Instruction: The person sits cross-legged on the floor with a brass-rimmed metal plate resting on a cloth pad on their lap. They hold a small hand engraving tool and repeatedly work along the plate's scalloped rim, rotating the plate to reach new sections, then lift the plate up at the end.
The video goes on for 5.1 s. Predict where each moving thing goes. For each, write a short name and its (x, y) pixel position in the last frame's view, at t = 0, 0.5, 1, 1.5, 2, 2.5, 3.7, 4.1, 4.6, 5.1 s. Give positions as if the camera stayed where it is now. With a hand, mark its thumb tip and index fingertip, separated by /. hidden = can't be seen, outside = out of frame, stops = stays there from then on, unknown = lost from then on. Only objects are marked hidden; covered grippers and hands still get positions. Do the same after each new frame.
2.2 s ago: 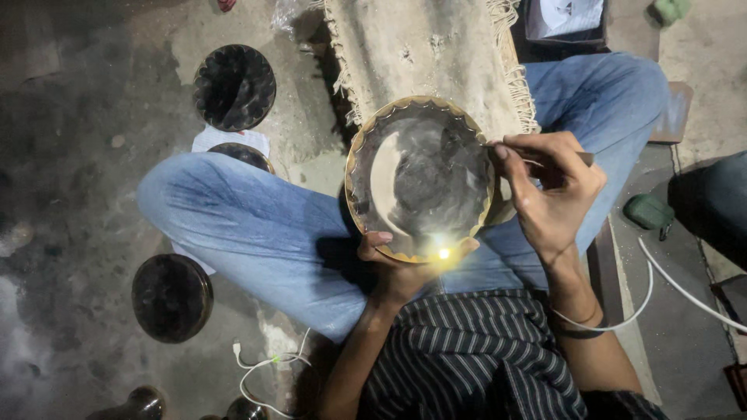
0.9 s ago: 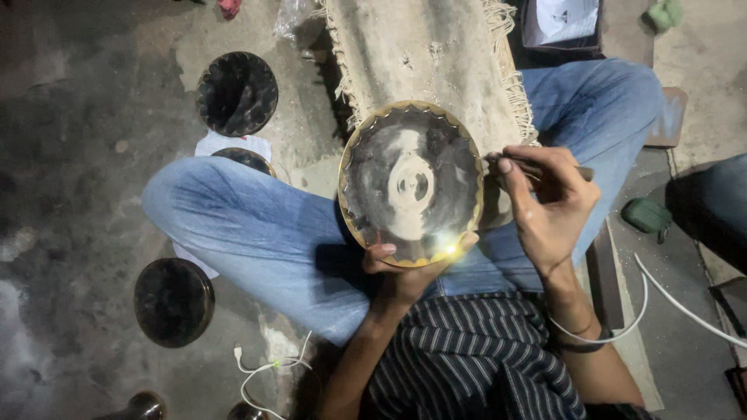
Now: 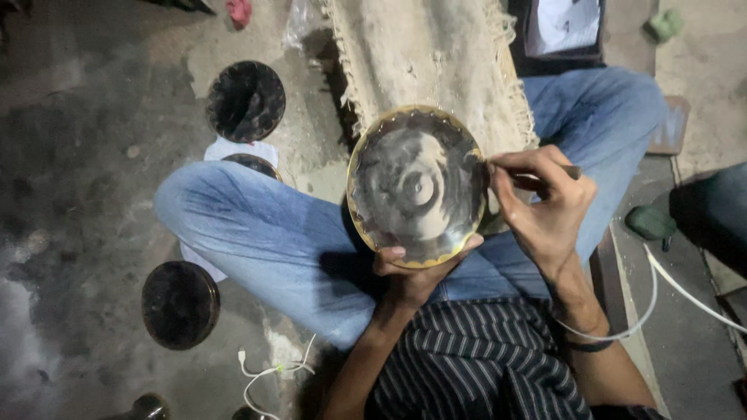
thin hand engraving tool: (532, 167) (538, 161) (536, 159) (535, 144) (531, 137) (537, 150) (528, 127) (540, 150) (526, 147) (526, 135)
left hand: (472, 241)/(439, 220) (445, 251)/(380, 222) (429, 256)/(354, 213) (460, 282)/(401, 220) (455, 283)/(403, 223) (455, 264)/(449, 246) (466, 270)/(381, 223) (464, 264)/(393, 230) (464, 262)/(380, 233) (446, 251)/(461, 245)
right hand: (497, 166)/(499, 156) (502, 176)/(501, 165) (513, 159)/(512, 144) (500, 148)/(503, 137) (500, 161)/(495, 147) (503, 148)/(512, 144) (499, 157)/(499, 142) (509, 149)/(516, 146) (494, 144)/(500, 136) (495, 155)/(491, 143)

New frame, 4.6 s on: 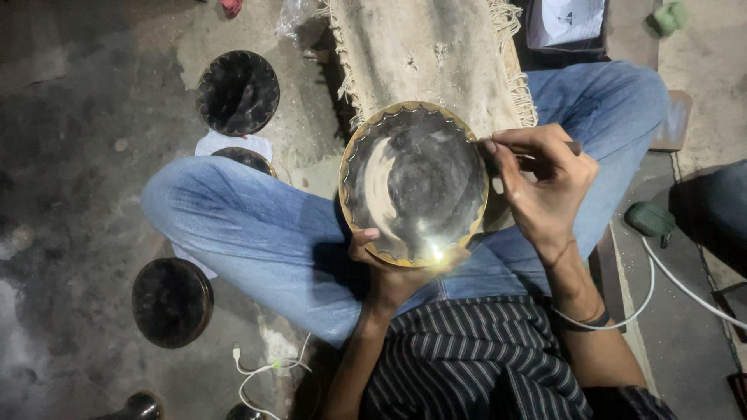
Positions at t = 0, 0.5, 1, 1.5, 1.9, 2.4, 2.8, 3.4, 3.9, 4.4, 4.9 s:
thin hand engraving tool: (528, 145) (528, 132) (550, 138) (528, 158) (526, 145) (537, 144) (532, 171) (528, 167) (540, 159) (538, 164) (534, 146)
left hand: (461, 261)/(376, 232) (444, 250)/(459, 245) (466, 252)/(379, 227) (464, 253)/(383, 228) (464, 250)/(383, 227) (465, 247)/(384, 227) (466, 252)/(389, 234) (466, 246)/(386, 235) (468, 242)/(427, 230) (405, 264)/(332, 208) (459, 282)/(419, 252)
right hand: (495, 141)/(501, 132) (496, 152)/(491, 140) (516, 144)/(525, 127) (495, 151)/(501, 144) (497, 158)/(491, 148) (504, 155)/(508, 145) (499, 163)/(507, 154) (497, 173)/(496, 160) (506, 163)/(508, 153) (509, 163)/(512, 154) (502, 147)/(507, 134)

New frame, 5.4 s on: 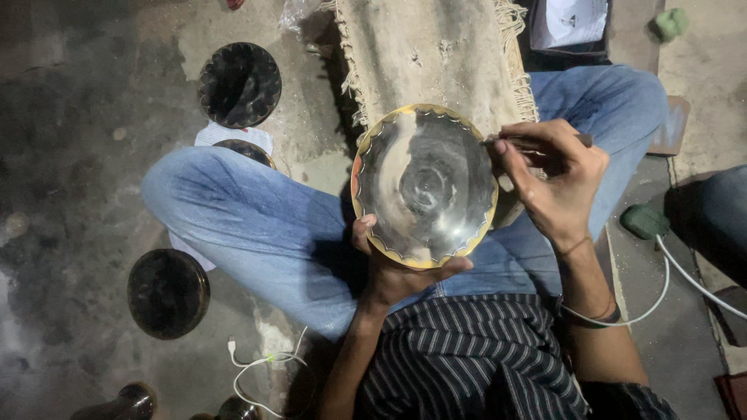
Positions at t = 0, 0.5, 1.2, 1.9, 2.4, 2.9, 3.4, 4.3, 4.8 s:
thin hand engraving tool: (538, 141) (534, 136) (570, 130) (536, 153) (533, 140) (544, 165) (537, 166) (548, 169) (538, 174)
left hand: (466, 265)/(430, 211) (464, 265)/(399, 214) (462, 265)/(382, 220) (464, 264)/(379, 220) (465, 259)/(388, 220) (466, 254)/(432, 227) (470, 255)/(385, 224) (471, 242)/(414, 220) (474, 243)/(399, 225)
right hand: (503, 140)/(509, 133) (499, 145)/(497, 134) (532, 144)/(541, 125) (501, 149)/(504, 141) (506, 167)/(502, 153) (518, 161)/(522, 158) (504, 157)/(511, 151) (518, 163)/(527, 152) (502, 164)/(513, 158)

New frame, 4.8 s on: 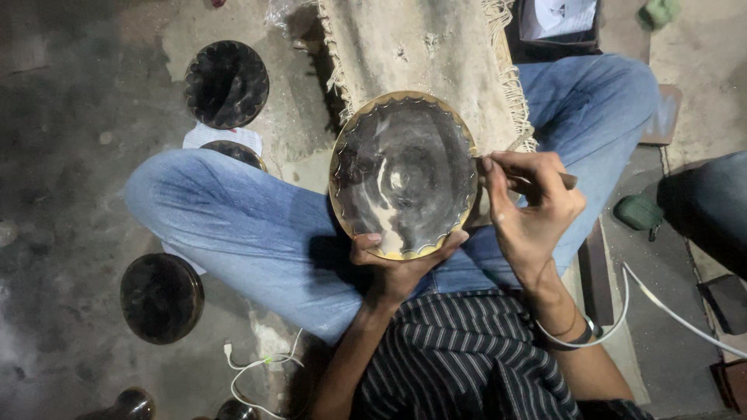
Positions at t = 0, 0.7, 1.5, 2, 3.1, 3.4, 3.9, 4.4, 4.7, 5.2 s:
dark brass-rimmed metal plate: (404, 175) (401, 173) hidden (129, 348) (140, 308) stops
thin hand engraving tool: (525, 169) (526, 158) (567, 76) (563, 77) (556, 82) (555, 83) (555, 84) (555, 82) (556, 82) hidden
dark brass-rimmed metal plate: hidden hidden hidden hidden hidden hidden hidden (145, 232) outside (525, 113)
white paper sheet: hidden hidden hidden hidden hidden hidden hidden hidden (32, 127) outside
left hand: (464, 240)/(388, 225) (461, 238)/(383, 223) (246, 262)/(221, 265) (156, 338)/(134, 348) (232, 248)/(208, 250) (239, 231)/(232, 226) (217, 232)/(220, 225) (167, 267)/(147, 272) (32, 292)/outside (398, 153)/(398, 106)
right hand: (489, 160)/(500, 154) (495, 173)/(494, 163) (599, 47)/(585, 45) (582, 47)/(573, 47) (577, 47)/(566, 47) (576, 48)/(566, 48) (578, 49)/(567, 50) (576, 49)/(565, 49) (576, 49)/(566, 48) (581, 40)/(568, 38)

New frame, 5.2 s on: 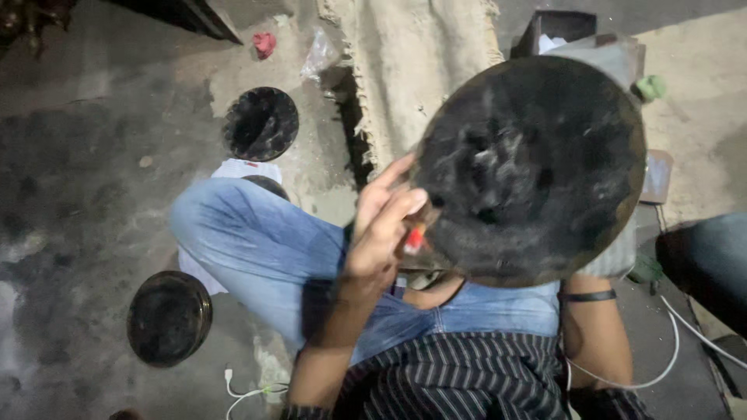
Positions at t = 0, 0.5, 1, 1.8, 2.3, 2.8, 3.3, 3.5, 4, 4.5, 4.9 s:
thin hand engraving tool: hidden hidden hidden hidden hidden (603, 118) (545, 173) (533, 170) (523, 160) (517, 161) (526, 159)
dark brass-rimmed metal plate: (528, 171) (476, 165) (476, 168) (463, 160) (477, 165) (463, 171) (430, 195) (428, 190) (432, 198) stops
white paper sheet: (601, 64) (480, 90) (481, 92) (567, 63) (556, 65) (556, 83) stops
left hand: (416, 197)/(417, 157) (419, 186)/(414, 151) (436, 188)/(415, 153) (413, 188)/(395, 154) (433, 196)/(418, 155) (405, 193)/(396, 160) (387, 190)/(379, 144) (404, 228)/(371, 145) (428, 283)/(373, 168) (433, 284)/(382, 174) (433, 285)/(382, 181)
right hand: (578, 115)/(567, 112) (580, 146)/(559, 151) (538, 137)/(527, 148) (588, 60)/(604, 48) (530, 94)/(547, 88) (585, 119)/(648, 66) (531, 174)/(554, 140) (514, 175)/(542, 136) (500, 166)/(518, 136) (496, 160)/(510, 142) (494, 162)/(501, 159)

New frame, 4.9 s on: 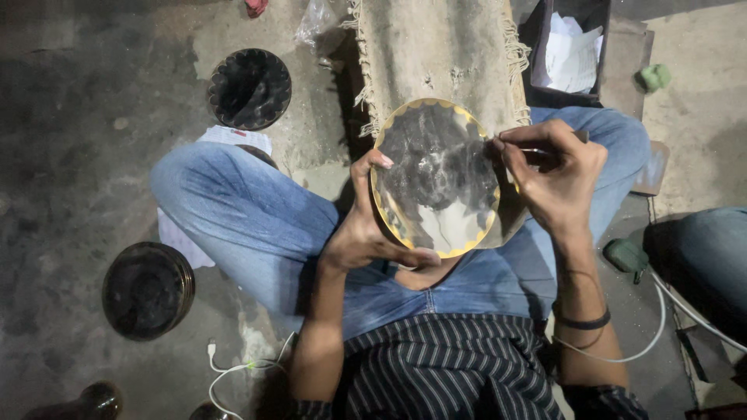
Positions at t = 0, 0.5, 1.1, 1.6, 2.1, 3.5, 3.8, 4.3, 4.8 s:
thin hand engraving tool: (537, 138) (535, 130) (534, 147) (533, 145) (535, 134) (535, 144) (532, 135) (540, 162) (535, 163)
left hand: (432, 265)/(384, 154) (430, 267)/(384, 154) (433, 266)/(400, 187) (439, 268)/(382, 179) (437, 266)/(387, 178) (440, 262)/(434, 236) (438, 262)/(394, 191) (445, 265)/(386, 205) (447, 268)/(390, 199)
right hand: (502, 140)/(510, 136) (510, 152)/(507, 142) (509, 148)/(517, 141) (503, 138)/(510, 135) (504, 151)/(502, 138) (497, 151)/(504, 141) (501, 154)/(502, 143) (514, 157)/(522, 146) (505, 153)/(511, 149)

